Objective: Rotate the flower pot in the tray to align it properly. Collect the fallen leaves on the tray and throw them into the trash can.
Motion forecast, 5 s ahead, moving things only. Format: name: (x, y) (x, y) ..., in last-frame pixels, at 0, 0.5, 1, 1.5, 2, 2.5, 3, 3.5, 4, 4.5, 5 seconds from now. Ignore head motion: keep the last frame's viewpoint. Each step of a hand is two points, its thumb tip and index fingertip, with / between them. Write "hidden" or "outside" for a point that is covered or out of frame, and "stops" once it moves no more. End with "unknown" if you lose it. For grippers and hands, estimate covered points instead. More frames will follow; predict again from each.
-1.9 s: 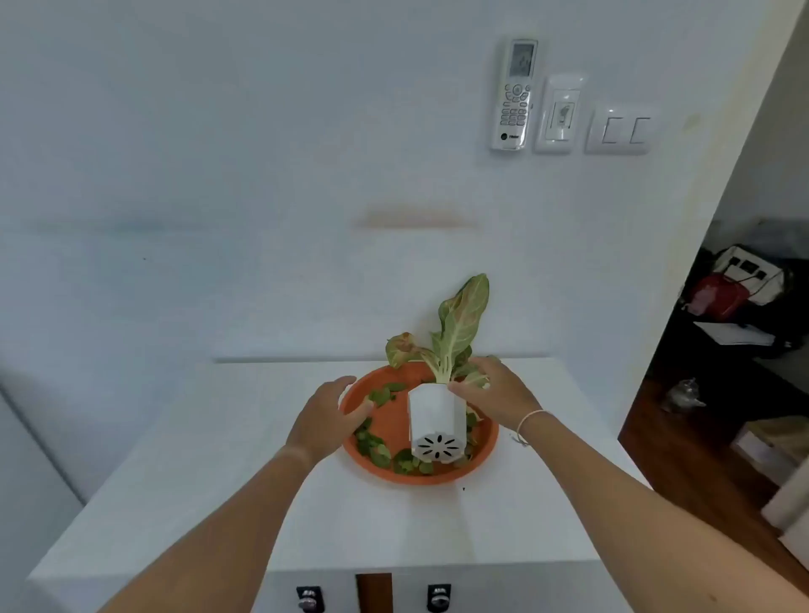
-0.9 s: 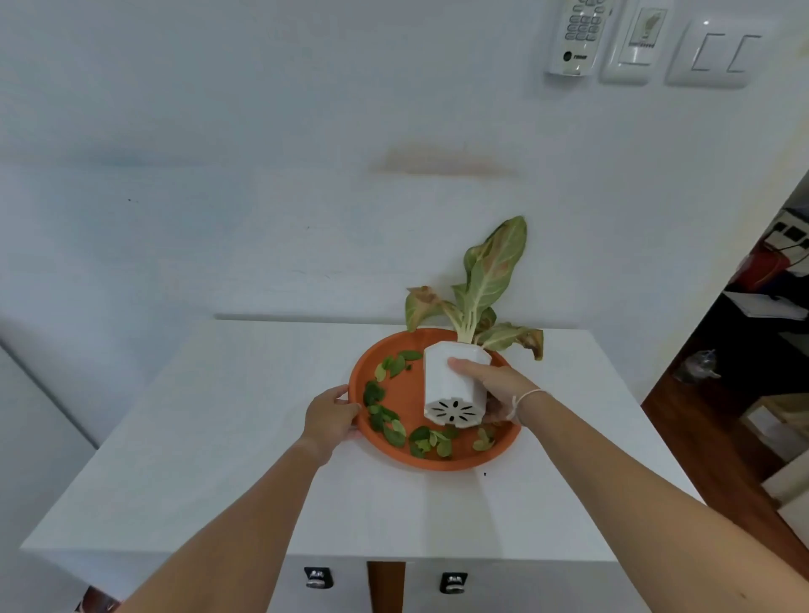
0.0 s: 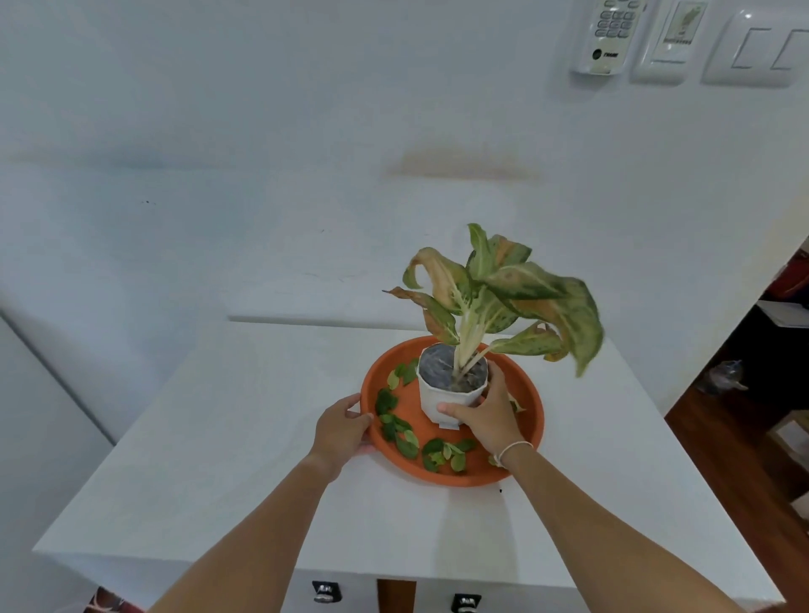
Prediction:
bunch of green fallen leaves: (396, 428) (396, 428) (396, 428) (396, 428) (407, 434) (423, 435) (430, 444) (428, 435) (409, 403) (415, 417) (421, 431)
bunch of green and pale fallen leaves: (447, 454) (447, 454) (447, 454) (447, 454) (453, 453) (454, 448) (456, 454) (488, 433) (510, 439) (475, 441) (444, 443)
left hand: (370, 414)/(362, 395) (370, 414)/(365, 394) (370, 413)/(363, 395) (383, 410)/(375, 392) (430, 451)/(394, 402) (430, 447)/(414, 443) (422, 439)/(428, 449) (412, 419)/(425, 437) (400, 409)/(407, 422) (402, 399)/(406, 419) (422, 431)/(413, 441)
right hand: (439, 406)/(475, 358) (445, 405)/(474, 354) (443, 410)/(470, 356) (459, 427)/(480, 366) (458, 459)/(491, 401) (446, 459)/(476, 428) (472, 435)/(461, 423) (489, 438)/(480, 430) (505, 429)/(503, 432) (468, 426)/(456, 445) (433, 465)/(426, 425)

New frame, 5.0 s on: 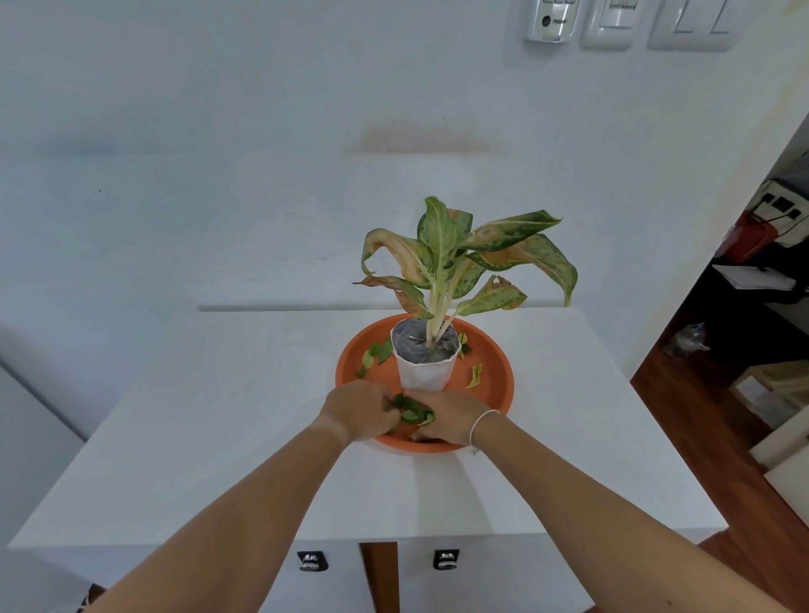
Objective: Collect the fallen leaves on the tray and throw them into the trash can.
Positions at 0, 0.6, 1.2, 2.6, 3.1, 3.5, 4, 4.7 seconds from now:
bunch of green fallen leaves: (397, 404) (389, 409) (378, 389) (406, 416) (402, 413) (405, 408) (395, 414) (539, 481)
bunch of green and pale fallen leaves: (420, 413) (424, 418) (468, 398) (447, 426) (437, 426) (441, 417) (491, 398) (622, 515)
left hand: (396, 403)/(389, 414) (382, 406)/(384, 409) (372, 380)/(374, 397) (413, 411)/(380, 415) (406, 409)/(392, 416) (402, 399)/(401, 415) (388, 385)/(390, 401) (554, 477)/(564, 488)
right hand: (409, 434)/(401, 397) (425, 418)/(428, 422) (451, 382)/(457, 394) (436, 411)/(468, 419) (428, 426)/(455, 425) (444, 414)/(454, 423) (481, 388)/(487, 397) (620, 488)/(631, 516)

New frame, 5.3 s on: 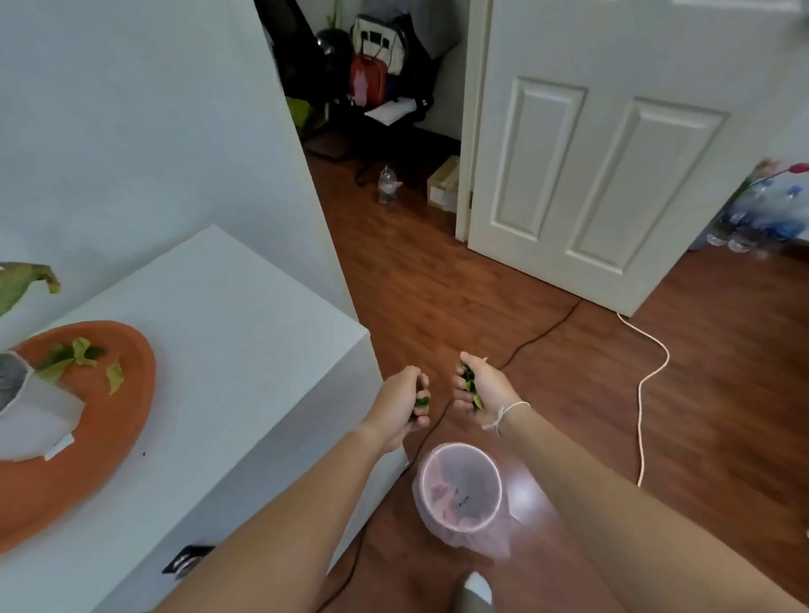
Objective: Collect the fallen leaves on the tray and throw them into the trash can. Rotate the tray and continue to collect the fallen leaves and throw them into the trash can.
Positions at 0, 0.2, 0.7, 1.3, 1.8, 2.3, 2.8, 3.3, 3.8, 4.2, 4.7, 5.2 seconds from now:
white pot with leafy plant: (23, 407) (23, 407) (23, 407) (23, 407) (23, 407) (23, 407) (23, 407) (23, 407) (23, 407) (11, 409) (12, 415) outside
round orange tray: (51, 427) (51, 427) (51, 427) (51, 427) (51, 427) (51, 427) (51, 427) (51, 427) (79, 417) (83, 426) (80, 434) (50, 423)
bunch of green fallen leaves: (420, 403) (443, 441) (449, 503) (460, 491) (460, 491) hidden hidden hidden hidden hidden hidden hidden
bunch of green and pale fallen leaves: (470, 384) (484, 437) (478, 507) (466, 501) (466, 501) hidden hidden hidden hidden hidden hidden hidden
left hand: (418, 382)/(424, 388) (446, 417)/(454, 419) (453, 462)/(459, 468) (452, 435)/(458, 441) (445, 293)/(438, 302) (258, 321)/(258, 310) outside outside outside outside outside outside
right hand: (460, 356)/(464, 377) (478, 407)/(481, 421) (479, 479)/(475, 478) (491, 458)/(482, 468) (494, 309)/(488, 315) (305, 282)/(310, 270) (114, 484)/(140, 434) (115, 419)/(144, 383) (130, 371)/(155, 351) (142, 374)/(133, 388) (144, 387)/(141, 394) (105, 422)/(107, 426)

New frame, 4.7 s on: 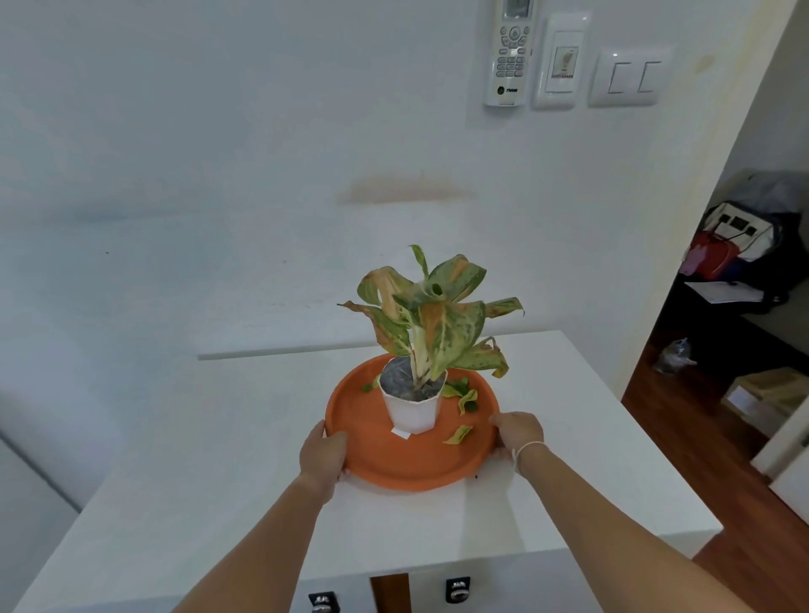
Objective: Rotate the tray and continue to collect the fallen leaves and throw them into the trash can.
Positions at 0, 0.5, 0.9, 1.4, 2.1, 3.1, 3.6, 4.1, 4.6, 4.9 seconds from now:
round orange tray: (412, 421) (409, 403) (406, 419) (414, 402) (418, 416) stops
bunch of yellow and dark green leaves: (463, 394) (463, 394) (463, 394) (463, 394) (463, 394) (463, 394) (463, 394) (421, 450) (412, 440) (420, 445)
small bunch of green leaves: (372, 384) (372, 384) (372, 384) (372, 384) (372, 384) (372, 384) (372, 384) (467, 427) (466, 428) (456, 436)
left hand: (340, 437)/(330, 421) (364, 448)/(339, 430) (331, 444)/(324, 417) (372, 449)/(346, 420) (345, 448)/(339, 422) (355, 447)/(339, 422) (396, 435)/(366, 400) (427, 463)/(381, 401) (411, 447)/(396, 437) (403, 444)/(423, 443)
right hand: (492, 426)/(486, 429) (464, 434)/(460, 437) (480, 429)/(478, 435) (470, 440)/(466, 443) (490, 441)/(487, 442) (484, 445)/(482, 448) (457, 420)/(490, 382) (456, 451)/(467, 383) (456, 444)/(464, 422) (463, 439)/(450, 436)

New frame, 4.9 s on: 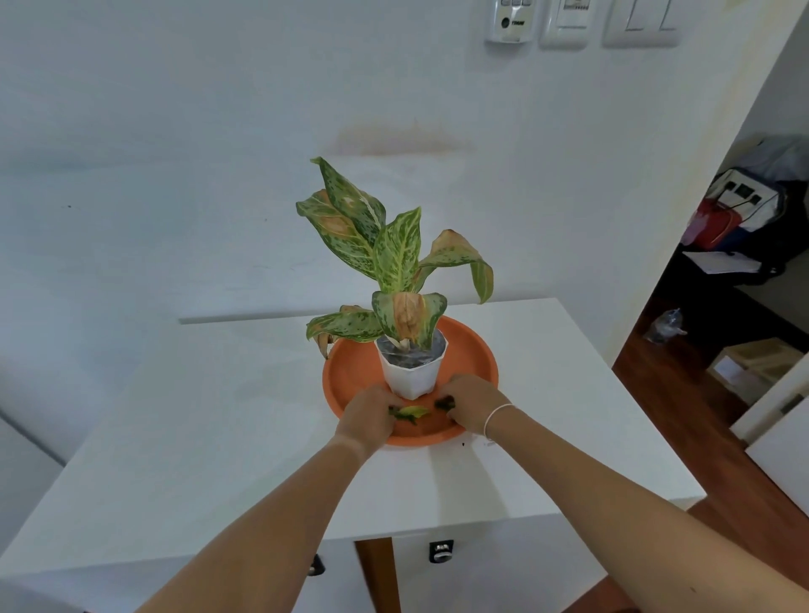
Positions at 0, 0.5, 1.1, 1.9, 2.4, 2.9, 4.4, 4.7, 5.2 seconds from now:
bunch of yellow and dark green leaves: (407, 412) (403, 426) (388, 410) (371, 403) (374, 403) (371, 404) (706, 535) (766, 600) outside
small bunch of green leaves: (445, 403) (450, 411) (460, 395) (470, 396) hidden hidden outside outside outside
left hand: (389, 412)/(411, 410) (374, 409)/(394, 413) (376, 399)/(393, 395) (379, 392)/(382, 389) (375, 391)/(381, 388) (373, 395)/(380, 389) (689, 532)/(704, 529) (749, 602)/(769, 601) outside
right hand: (451, 406)/(438, 403) (454, 405)/(448, 407) (458, 379)/(456, 374) (449, 377)/(469, 383) (447, 414)/(462, 426) (436, 351)/(441, 340) (786, 534)/(806, 559) outside outside

